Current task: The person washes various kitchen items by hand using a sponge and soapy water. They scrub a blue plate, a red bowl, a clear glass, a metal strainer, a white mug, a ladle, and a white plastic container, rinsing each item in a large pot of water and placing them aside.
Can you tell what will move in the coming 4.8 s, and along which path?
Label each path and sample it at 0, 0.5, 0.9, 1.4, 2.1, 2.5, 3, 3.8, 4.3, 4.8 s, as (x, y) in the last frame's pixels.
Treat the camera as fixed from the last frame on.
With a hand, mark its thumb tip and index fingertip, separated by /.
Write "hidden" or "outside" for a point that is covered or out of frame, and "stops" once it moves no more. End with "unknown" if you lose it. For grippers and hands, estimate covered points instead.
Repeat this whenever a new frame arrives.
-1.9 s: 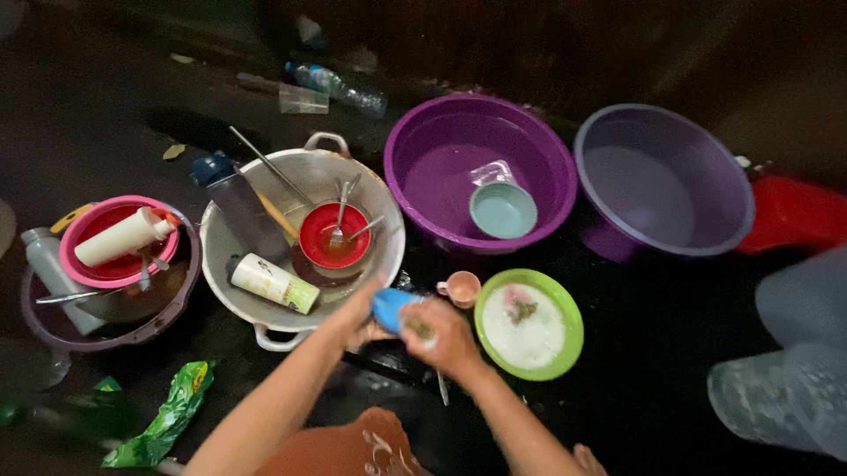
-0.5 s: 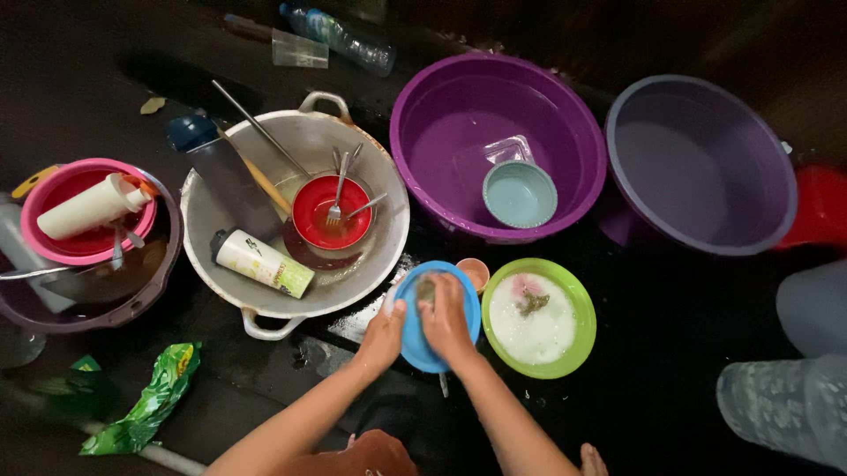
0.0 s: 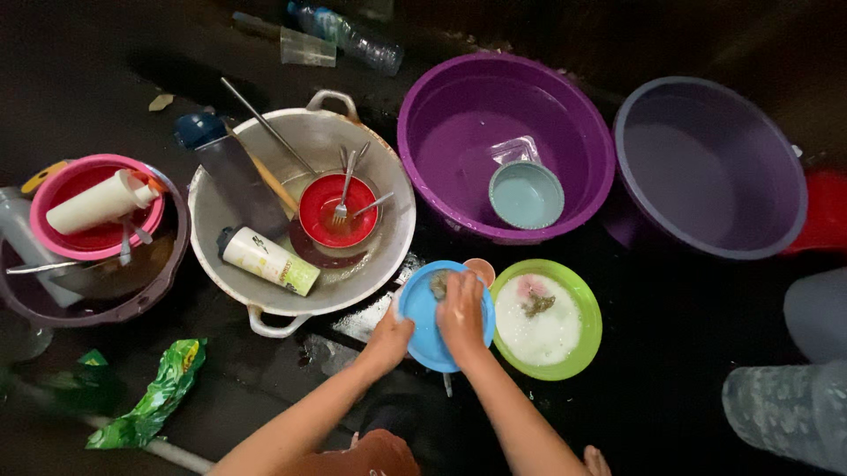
blue plastic plate: (445, 316) (442, 337) (442, 345) (438, 341) (415, 338) (400, 334) (392, 348) stops
soapy scrubbing sponge: (441, 284) (442, 278) (421, 292) (417, 286) (456, 296) (524, 314) (519, 337) (520, 323) (427, 261) (431, 262)
small red bowl: (339, 210) (339, 210) (339, 210) (339, 210) (339, 210) (339, 210) (334, 201) (349, 215) (405, 296) (407, 294)
left hand: (409, 320)/(409, 286) (409, 338)/(415, 303) (406, 340)/(412, 311) (402, 334)/(408, 307) (381, 337)/(381, 304) (380, 310)/(375, 284) (344, 244)/(344, 225) (338, 220)/(341, 209) (420, 309)/(424, 284) (413, 314)/(420, 294)
right hand: (446, 301)/(444, 279) (429, 294)/(427, 276) (415, 306)/(411, 287) (414, 307)/(408, 283) (450, 306)/(457, 286) (511, 320)/(528, 304) (512, 343)/(518, 338) (532, 305)/(519, 292) (427, 262)/(430, 243) (433, 250)/(429, 242)

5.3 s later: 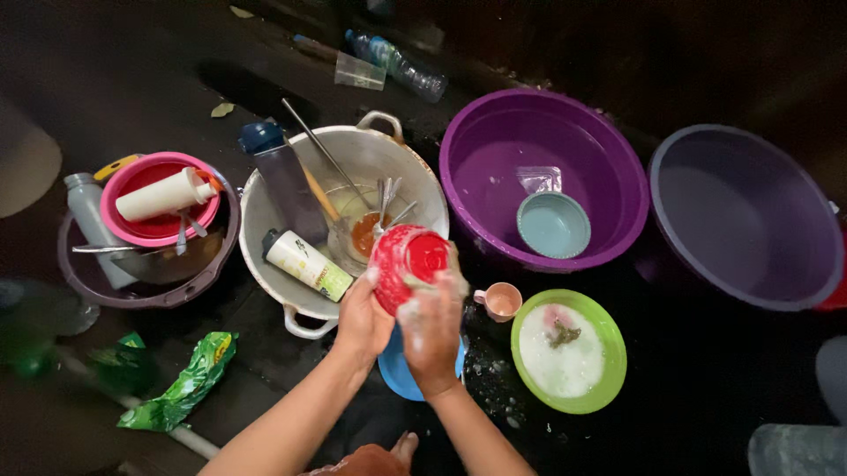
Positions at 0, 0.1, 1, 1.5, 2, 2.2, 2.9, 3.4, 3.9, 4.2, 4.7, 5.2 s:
soapy scrubbing sponge: (430, 296) (455, 293) (435, 288) (427, 297) (470, 319) (484, 309) (442, 293) (425, 284) (421, 279) (413, 308) (413, 318) (417, 308)
small red bowl: (412, 267) (413, 271) (410, 289) (403, 295) (424, 303) (436, 293) (430, 310) (444, 307) (453, 307) (443, 308) (436, 311) (441, 320)
left hand: (378, 273)/(393, 260) (378, 272)/(390, 256) (400, 288)/(403, 268) (381, 287)/(386, 273) (415, 346)/(415, 329) (415, 321)/(408, 284) (389, 292)/(408, 295) (395, 290)/(404, 288) (396, 289)/(418, 294) (389, 286)/(406, 286) (399, 295)/(401, 284) (404, 301)/(407, 288)
right hand: (408, 308)/(427, 287) (444, 301)/(463, 280) (438, 291)/(444, 265) (424, 303)/(432, 283) (466, 290)/(461, 290) (470, 298)/(472, 287) (436, 272)/(432, 271) (421, 297)/(421, 283) (419, 289)/(422, 269) (412, 319)/(407, 297) (409, 324)/(407, 306) (418, 317)/(417, 301)

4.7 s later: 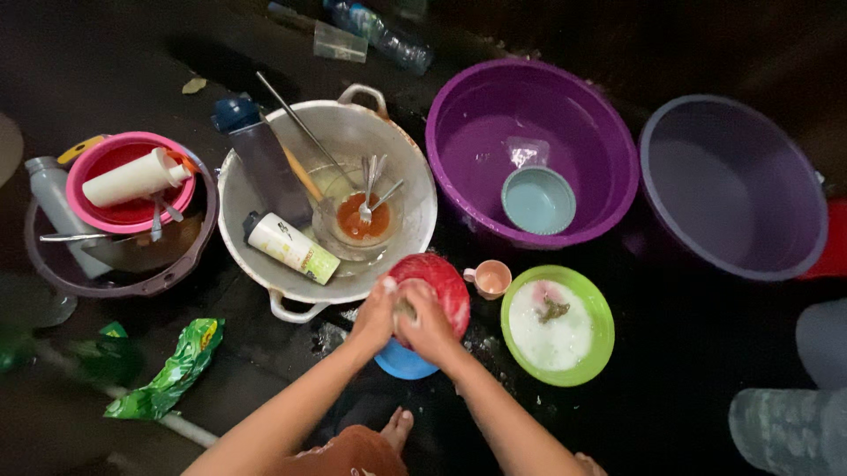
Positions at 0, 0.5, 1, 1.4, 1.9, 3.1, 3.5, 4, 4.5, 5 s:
soapy scrubbing sponge: (405, 307) (409, 297) (410, 293) (408, 332) (407, 326) (548, 348) (525, 358) (509, 308) (413, 257) (401, 272)
small red bowl: (429, 299) (436, 305) (434, 301) (418, 300) (422, 314) (390, 336) stops
clear glass bowl: (361, 219) (361, 219) (361, 219) (361, 219) (361, 219) (361, 219) (349, 215) (366, 217) (402, 293) (394, 301)
left hand: (390, 284)/(392, 273) (395, 290)/(399, 276) (393, 287)/(392, 275) (385, 286)/(390, 285) (395, 299)/(390, 288) (365, 259)/(367, 250) (361, 245)/(360, 246) (363, 229)/(371, 222) (395, 305)/(406, 293) (392, 312)/(403, 293)
right hand: (401, 313)/(398, 295) (410, 305)/(409, 290) (400, 302)/(401, 290) (409, 345)/(403, 331) (411, 343)/(413, 329) (556, 331)/(552, 334) (511, 348)/(511, 354) (516, 291)/(503, 277) (425, 256)/(422, 234) (412, 262)/(411, 248)

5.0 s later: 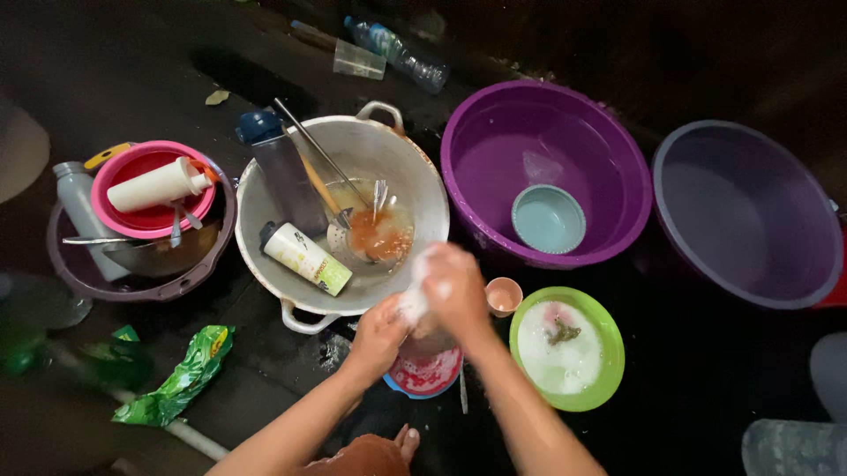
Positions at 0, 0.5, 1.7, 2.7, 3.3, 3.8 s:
soapy scrubbing sponge: (421, 280) (395, 297) (394, 279) (478, 272) (434, 281) (450, 266)
clear glass bowl: (426, 311) (412, 270) (419, 288) (422, 279) (426, 288) (429, 290)
left hand: (409, 319)/(420, 302) (370, 275)/(384, 263) (359, 269)/(383, 272) (380, 283)/(377, 255) (385, 288)/(393, 267) (384, 293)/(395, 281)
right hand: (432, 271)/(431, 257) (394, 321)/(396, 305) (387, 299)/(387, 285) (471, 282)/(477, 252) (411, 304)/(425, 270) (427, 295)/(424, 265)

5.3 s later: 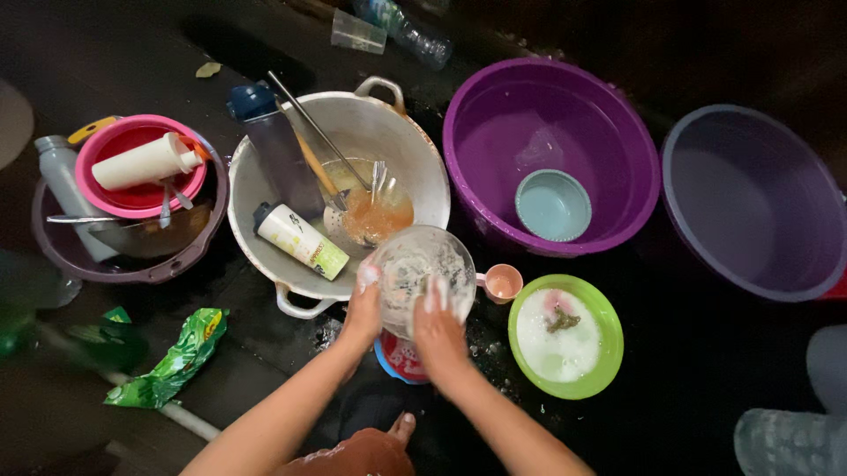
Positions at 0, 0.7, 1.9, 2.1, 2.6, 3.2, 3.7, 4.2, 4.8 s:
soapy scrubbing sponge: (434, 296) (403, 332) (439, 333) (419, 347) (436, 366) (491, 329) (532, 315) (540, 326) (522, 328)
clear glass bowl: (421, 280) (433, 302) (422, 316) (440, 321) (421, 338) (415, 348) stops
metal strainer with wooden handle: (337, 200) (337, 200) (337, 200) (337, 200) (337, 200) (320, 179) (316, 175) (326, 171) (381, 194)
left hand: (375, 276)/(384, 259) (394, 295)/(399, 262) (399, 306)/(394, 274) (413, 321)/(401, 287) (390, 322)/(388, 312) (334, 192)/(332, 187) (333, 205)/(335, 184) (322, 196)/(322, 197) (360, 233)/(345, 230)
right hand: (419, 319)/(418, 290) (397, 346)/(402, 316) (428, 357)/(421, 335) (405, 357)/(412, 332) (435, 374)/(430, 366) (513, 311)/(490, 312) (566, 296)/(538, 287) (589, 310)/(550, 301) (546, 315)/(524, 304)

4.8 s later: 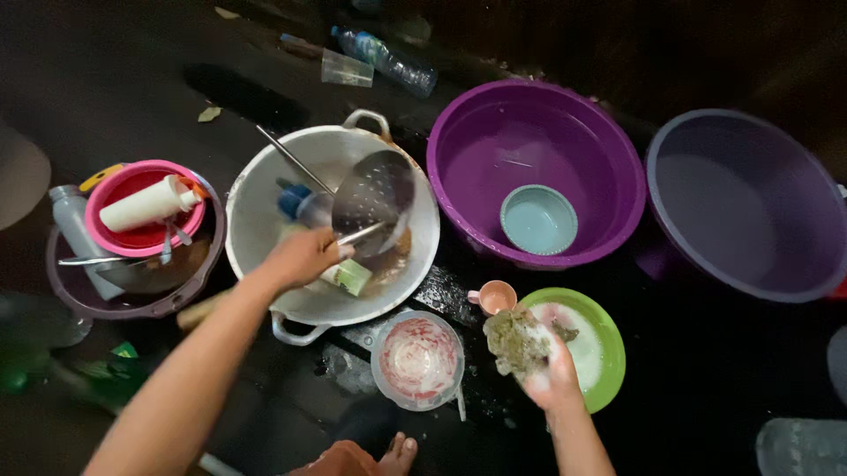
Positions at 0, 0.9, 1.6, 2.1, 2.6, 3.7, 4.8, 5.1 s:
soapy scrubbing sponge: (517, 341) (448, 269) (403, 297) (450, 274) (414, 298) (465, 280) (407, 334) (466, 286)
metal strainer with wooden handle: (368, 212) (425, 318) (425, 301) (405, 278) (397, 270) (426, 311) (417, 294) (421, 317)
left hand: (353, 250)/(339, 248) (393, 351)/(397, 343) (399, 358)/(409, 342) (393, 323)/(398, 318) (387, 314)/(395, 320) (382, 340)/(387, 318) (383, 340)/(394, 326) (388, 359)/(398, 350)
right hand: (541, 327)/(518, 317) (432, 258)/(429, 242) (393, 314)/(400, 282) (448, 275)/(452, 258) (406, 309)/(418, 277) (449, 287)/(463, 255) (406, 336)/(408, 315) (438, 309)/(451, 277)

